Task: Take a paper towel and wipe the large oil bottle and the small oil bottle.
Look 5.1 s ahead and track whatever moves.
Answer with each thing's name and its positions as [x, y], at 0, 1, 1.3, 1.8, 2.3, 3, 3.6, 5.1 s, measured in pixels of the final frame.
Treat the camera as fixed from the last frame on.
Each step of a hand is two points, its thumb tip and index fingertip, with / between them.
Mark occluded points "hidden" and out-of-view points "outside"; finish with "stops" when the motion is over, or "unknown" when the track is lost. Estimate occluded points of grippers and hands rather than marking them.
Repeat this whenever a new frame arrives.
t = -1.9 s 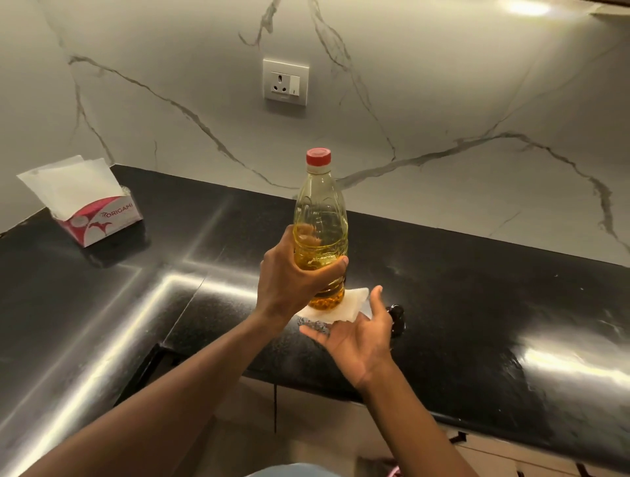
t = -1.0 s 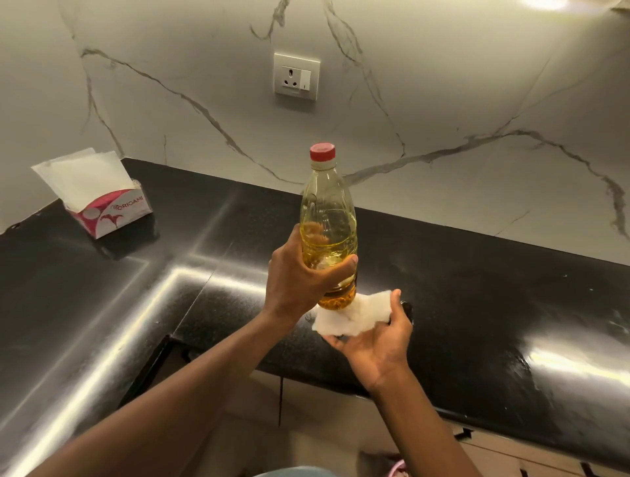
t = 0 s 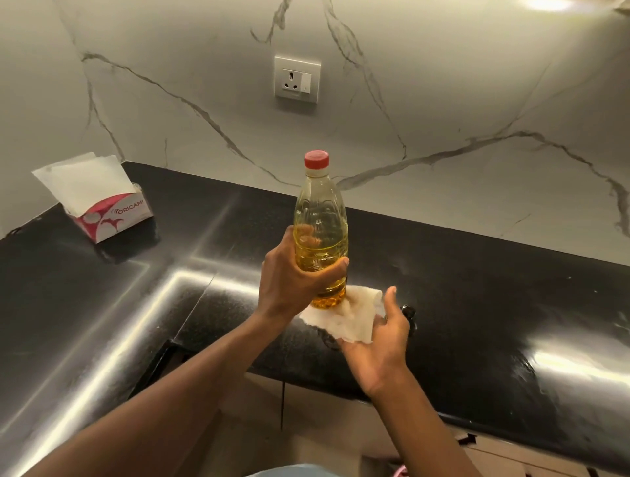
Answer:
large clear oil bottle with red cap: [321, 231] [323, 231] [325, 223] [326, 219] [328, 225] [326, 233] stops
folded white paper towel: [346, 315] [342, 291] [340, 285] [350, 285] [346, 297] [353, 299] [403, 291] [419, 316]
left hand: [345, 258]/[314, 227] [343, 251]/[313, 225] [347, 244]/[317, 221] [344, 237]/[318, 217] [346, 243]/[323, 222] [347, 257]/[305, 221] [339, 277]/[329, 258] [412, 335]/[401, 308]
right hand: [389, 287]/[343, 290] [359, 278]/[344, 286] [336, 270]/[340, 275] [349, 281]/[350, 279] [346, 296]/[351, 291] [351, 299]/[353, 291] [405, 298]/[406, 280] [414, 365]/[413, 321]

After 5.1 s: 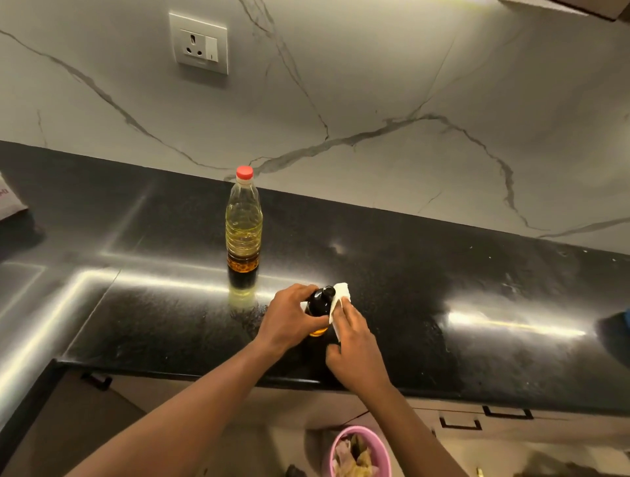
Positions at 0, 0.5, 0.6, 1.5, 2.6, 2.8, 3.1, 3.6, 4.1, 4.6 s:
folded white paper towel: [340, 298] [342, 291] [342, 292] [343, 302] [347, 293] [348, 294] [349, 287] [345, 286] [344, 288] [345, 293]
right hand: [335, 345]/[335, 303] [341, 337]/[341, 293] [340, 339]/[340, 294] [334, 351]/[336, 301] [331, 336]/[346, 287] [331, 342]/[345, 291] [332, 333]/[347, 284] [330, 335]/[344, 284] [330, 341]/[342, 290] [329, 344]/[343, 292]

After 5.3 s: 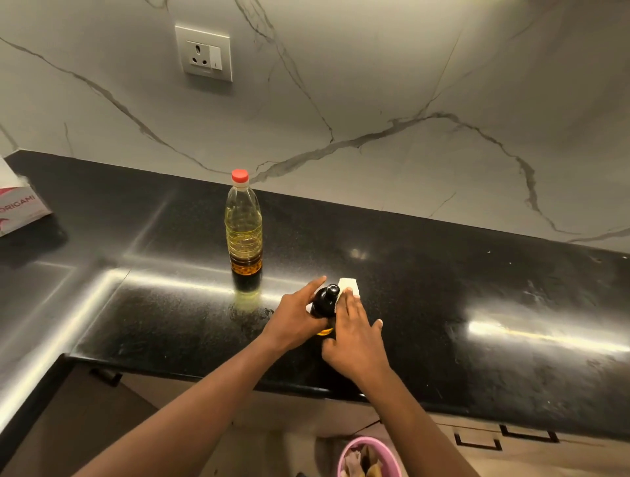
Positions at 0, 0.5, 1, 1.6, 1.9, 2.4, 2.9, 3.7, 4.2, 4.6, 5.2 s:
folded white paper towel: [348, 289] [345, 297] [341, 295] [345, 283] [341, 293] [342, 307] [342, 307] [346, 303] [344, 290] [344, 308] [340, 312]
left hand: [334, 322]/[326, 279] [339, 317]/[328, 285] [335, 313]/[323, 290] [334, 317]/[322, 287] [332, 315]/[331, 285] [333, 317]/[332, 281] [348, 288]/[330, 270] [344, 299]/[333, 271] [333, 305]/[327, 298] [339, 308]/[332, 283] [336, 304]/[334, 269]
right hand: [329, 340]/[343, 290] [326, 349]/[343, 298] [324, 350]/[339, 297] [328, 335]/[340, 285] [325, 346]/[339, 294] [331, 343]/[331, 304] [326, 330]/[330, 299] [327, 314]/[331, 292] [322, 314]/[325, 288] [318, 329]/[332, 291] [319, 337]/[330, 293]

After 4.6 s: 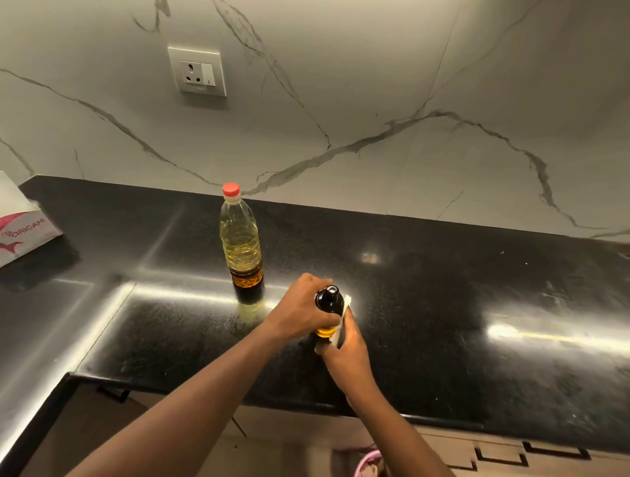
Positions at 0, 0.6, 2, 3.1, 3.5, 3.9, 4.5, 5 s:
left hand: [337, 320]/[330, 293] [335, 315]/[332, 278] [338, 313]/[326, 272] [338, 313]/[313, 275] [334, 312]/[297, 264] [334, 307]/[301, 270] [328, 317]/[313, 270] [334, 311]/[315, 287]
right hand: [315, 343]/[329, 302] [316, 351]/[327, 304] [318, 346]/[345, 294] [321, 354]/[338, 297] [320, 361]/[337, 300] [319, 335]/[326, 299] [313, 346]/[332, 292] [315, 340]/[335, 287]

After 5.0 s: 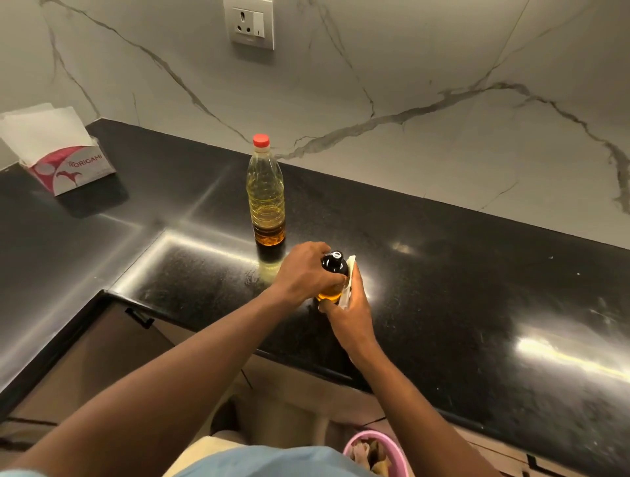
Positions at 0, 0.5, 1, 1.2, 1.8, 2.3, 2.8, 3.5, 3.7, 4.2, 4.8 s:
folded white paper towel: [348, 281] [343, 282] [340, 281] [341, 271] [341, 283] [341, 291] [336, 297] [345, 284] [333, 299] [341, 289] [341, 284]
left hand: [345, 278]/[330, 253] [340, 276]/[318, 228] [337, 275]/[320, 232] [334, 279]/[323, 224] [335, 276]/[331, 250] [335, 281]/[336, 265] [335, 281]/[337, 263] [352, 274]/[327, 257] [354, 271]/[326, 255] [359, 277]/[327, 250] [355, 268]/[327, 257]
right hand: [321, 303]/[350, 256] [317, 304]/[346, 260] [317, 306]/[345, 260] [317, 297]/[342, 249] [313, 308]/[332, 263] [316, 315]/[329, 270] [311, 320]/[329, 273] [313, 308]/[331, 274] [304, 314]/[332, 274] [305, 302]/[331, 273] [304, 302]/[329, 269]

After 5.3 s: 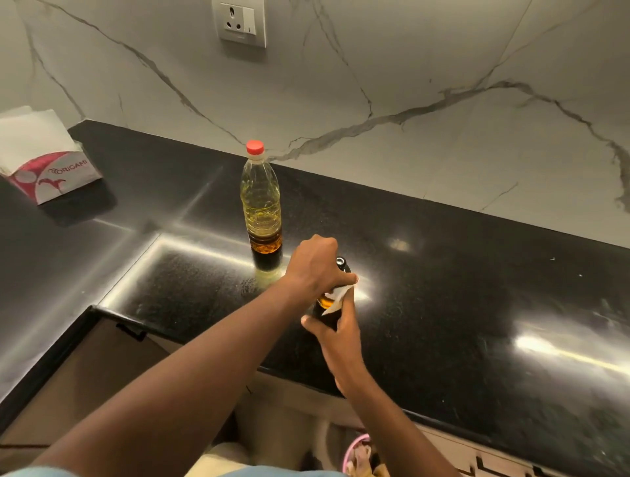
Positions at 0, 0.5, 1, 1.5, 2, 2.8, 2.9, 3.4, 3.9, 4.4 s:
small oil bottle with black top: [335, 282] [335, 283] [336, 281] [344, 272] [336, 281] [332, 283] [331, 285] [330, 290] [326, 286] [322, 288]
left hand: [360, 274]/[329, 265] [347, 293]/[330, 272] [344, 282]/[343, 261] [365, 271]/[342, 261] [342, 274]/[357, 261] [355, 272]/[336, 258] [357, 272]/[337, 260] [354, 265]/[333, 265] [331, 287]/[339, 261] [345, 279]/[327, 265]
right hand: [302, 319]/[334, 282] [320, 313]/[336, 289] [307, 315]/[343, 284] [298, 311]/[343, 279] [310, 305]/[341, 277] [299, 309]/[329, 278] [302, 306]/[328, 277] [302, 309]/[328, 280] [300, 307]/[330, 274] [300, 310]/[319, 285]

